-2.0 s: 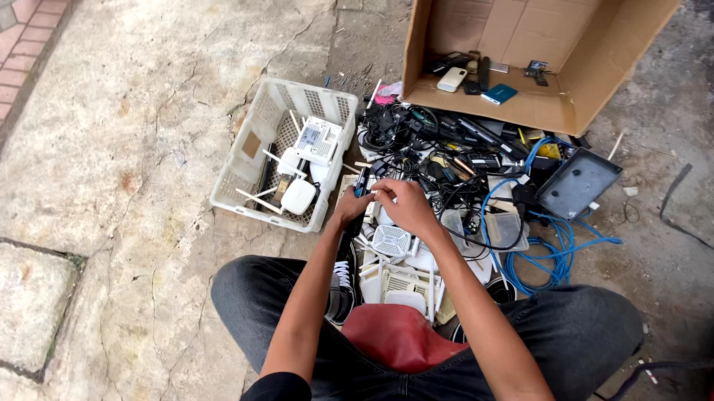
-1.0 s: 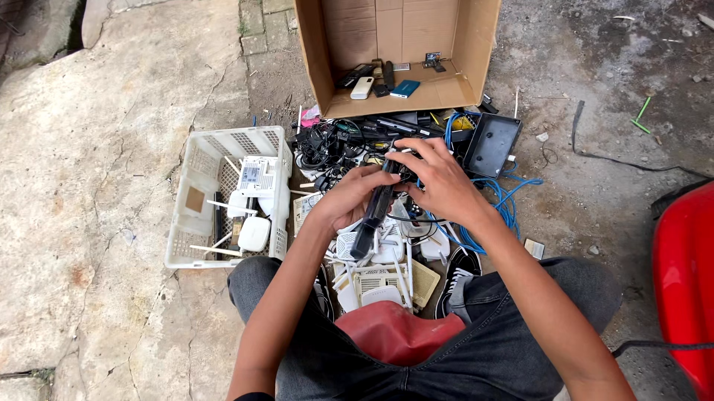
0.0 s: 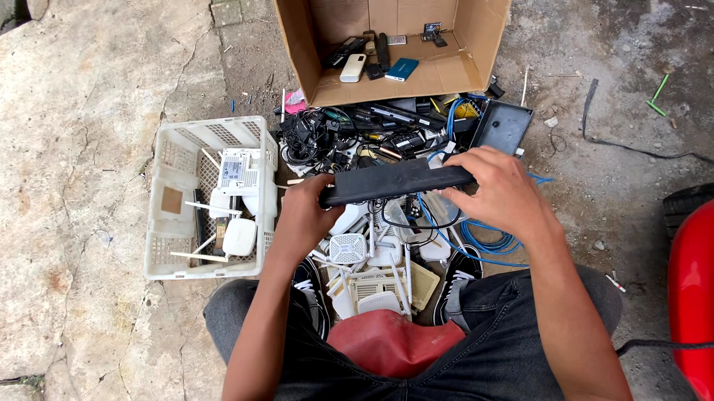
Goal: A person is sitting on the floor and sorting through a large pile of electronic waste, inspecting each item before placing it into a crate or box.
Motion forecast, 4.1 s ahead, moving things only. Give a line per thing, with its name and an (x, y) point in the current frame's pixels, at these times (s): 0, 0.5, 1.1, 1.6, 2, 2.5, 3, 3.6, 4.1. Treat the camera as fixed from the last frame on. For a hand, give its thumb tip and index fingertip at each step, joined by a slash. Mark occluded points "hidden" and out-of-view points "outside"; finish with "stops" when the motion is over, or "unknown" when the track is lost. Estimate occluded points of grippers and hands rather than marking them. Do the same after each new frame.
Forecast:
black laptop battery with blue label: (393, 182) (393, 168) (376, 174) (405, 164) (417, 159) (403, 157) (424, 162) (421, 160) (392, 160)
left hand: (341, 206)/(338, 181) (342, 183)/(317, 159) (302, 175)/(286, 150) (320, 185)/(304, 143) (331, 191)/(322, 158) (316, 177)/(304, 147) (347, 196)/(337, 171) (341, 191)/(329, 166) (308, 171)/(295, 146)
right hand: (445, 189)/(442, 165) (442, 164)/(453, 137) (444, 171)/(441, 142) (471, 158)/(489, 122) (480, 147)/(508, 113) (480, 151)/(504, 114) (494, 147)/(498, 116) (499, 143)/(503, 117) (475, 157)/(476, 136)

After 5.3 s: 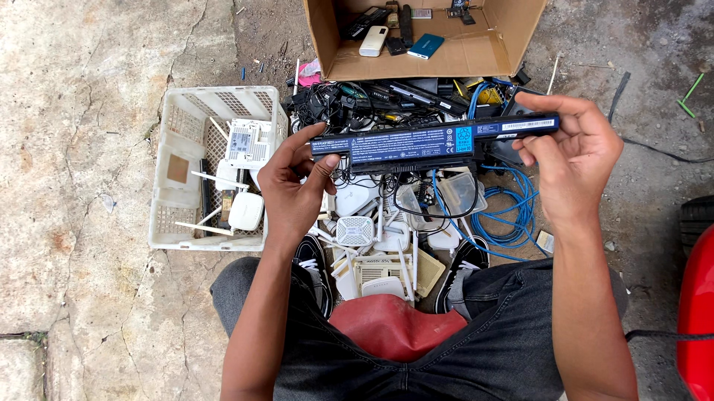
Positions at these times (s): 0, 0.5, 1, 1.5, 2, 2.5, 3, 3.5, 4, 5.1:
black laptop battery with blue label: (427, 143) (430, 143) (422, 140) (433, 132) (422, 135) (406, 162) (418, 197) (431, 188) (489, 169) (437, 231)
left hand: (336, 155)/(323, 129) (340, 159)/(325, 131) (323, 150)/(306, 121) (318, 144)/(322, 149) (321, 141)/(324, 171) (330, 135)/(342, 153) (405, 179)/(411, 200) (412, 188)/(416, 211) (442, 231)/(444, 269) (438, 257)/(445, 204)
right hand: (528, 138)/(534, 108) (530, 134)/(529, 114) (529, 137)/(532, 113) (550, 129)/(555, 96) (546, 116)/(542, 104) (466, 202)/(481, 156) (416, 222)/(434, 175) (428, 201)/(445, 156) (518, 120)/(523, 81) (410, 170)/(397, 165)

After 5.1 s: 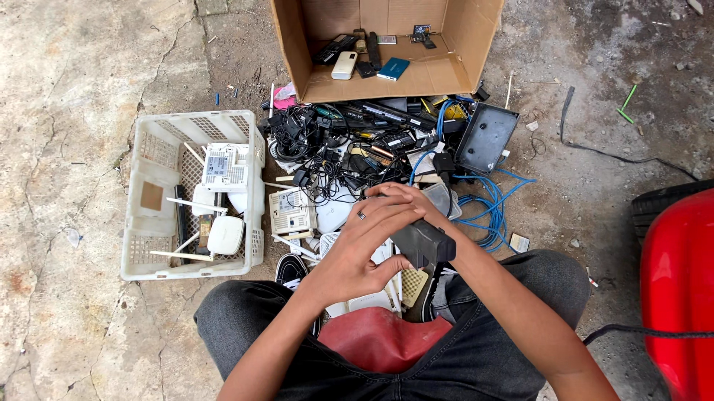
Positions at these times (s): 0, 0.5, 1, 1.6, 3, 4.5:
black laptop battery with blue label: (417, 238) (402, 226) (371, 200) (379, 218) (424, 178) (388, 179)
left hand: (420, 261)/(423, 210) (409, 258)/(406, 203) (380, 228)/(347, 158) (340, 194)/(339, 151) (381, 250)/(374, 188) (329, 204)/(332, 166)
right hand: (387, 184)/(374, 180) (390, 223)/(385, 220) (419, 226)/(415, 212) (416, 247)/(404, 232) (397, 187)/(401, 188) (442, 156)/(436, 140)

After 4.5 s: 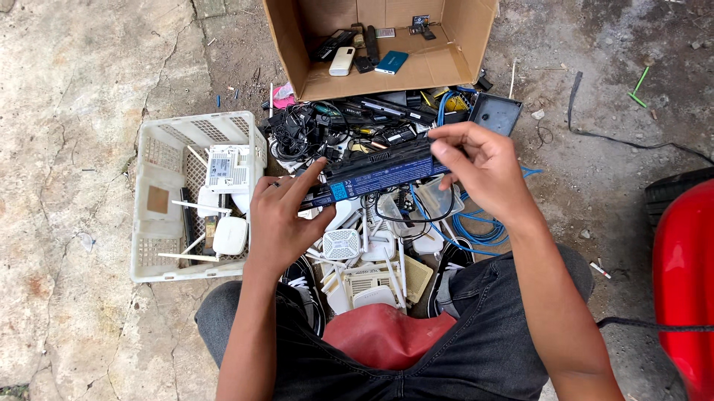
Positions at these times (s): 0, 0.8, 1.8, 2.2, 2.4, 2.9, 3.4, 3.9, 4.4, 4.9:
black laptop battery with blue label: (382, 175) (406, 173) (426, 181) (410, 160) (392, 138) (372, 140) (367, 112) (342, 84) (328, 71) (312, 59)
left hand: (323, 202)/(323, 164) (361, 203)/(334, 186) (362, 214)/(373, 213) (357, 194)/(359, 228) (359, 188)/(375, 212) (362, 191)/(384, 211) (353, 163)/(354, 150) (370, 159)/(377, 157) (339, 140)/(345, 140) (332, 137)/(337, 139)
right hand: (435, 149)/(430, 133) (463, 188)/(458, 149) (480, 126)/(489, 144) (454, 125)/(454, 132) (374, 191)/(384, 158) (367, 188)/(372, 175) (371, 145)/(372, 136) (349, 112)/(352, 112) (337, 99)/(339, 98) (324, 85)/(321, 78)

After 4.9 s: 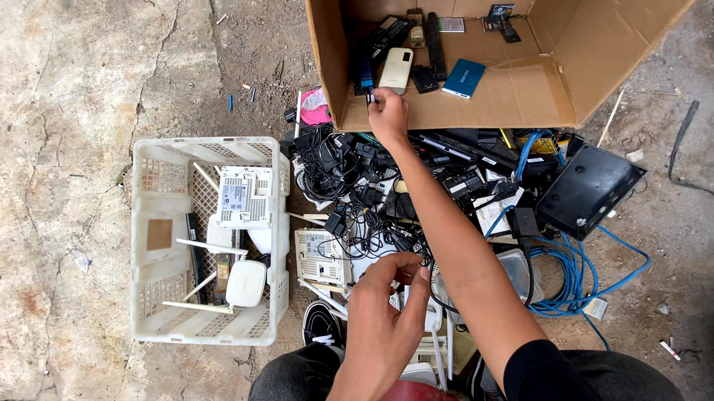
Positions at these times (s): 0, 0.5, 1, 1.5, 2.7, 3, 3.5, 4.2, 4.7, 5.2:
white router with folded cream antennas: (322, 256) (322, 256) (322, 256) (322, 256) (337, 263) (364, 280) outside outside outside outside
left hand: (422, 273)/(424, 264) (424, 305)/(424, 292) (414, 325)/(409, 308) (378, 272)/(374, 265) (357, 267)/(341, 251) (393, 294)/(366, 276) outside/(456, 383) outside outside/(431, 361) outside
right hand: (374, 103)/(370, 91) (372, 192)/(361, 189) (474, 388)/(463, 386) outside outside outside outside outside/(555, 371) outside/(618, 360) outside/(648, 384)

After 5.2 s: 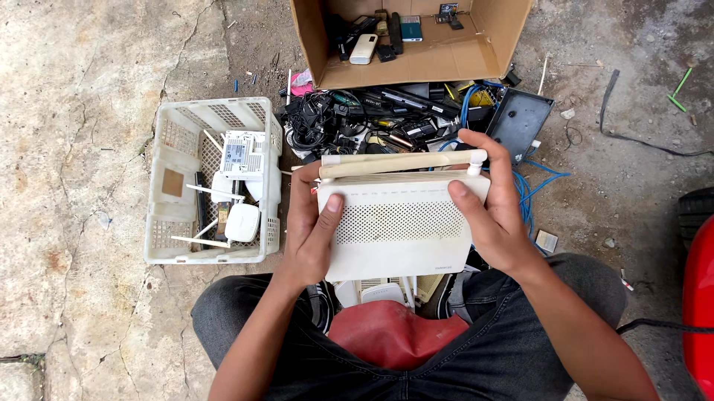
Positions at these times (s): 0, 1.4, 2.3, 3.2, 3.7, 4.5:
white router with folded cream antennas: (399, 226) (407, 243) (406, 241) (404, 240) stops
left hand: (323, 187)/(338, 169) (328, 199)/(337, 172) (316, 196)/(323, 184) stops
right hand: (459, 185)/(465, 137) (463, 193)/(471, 163) (471, 187)/(472, 166) (470, 184)/(469, 161) (469, 184)/(470, 167) (470, 188)/(472, 171)

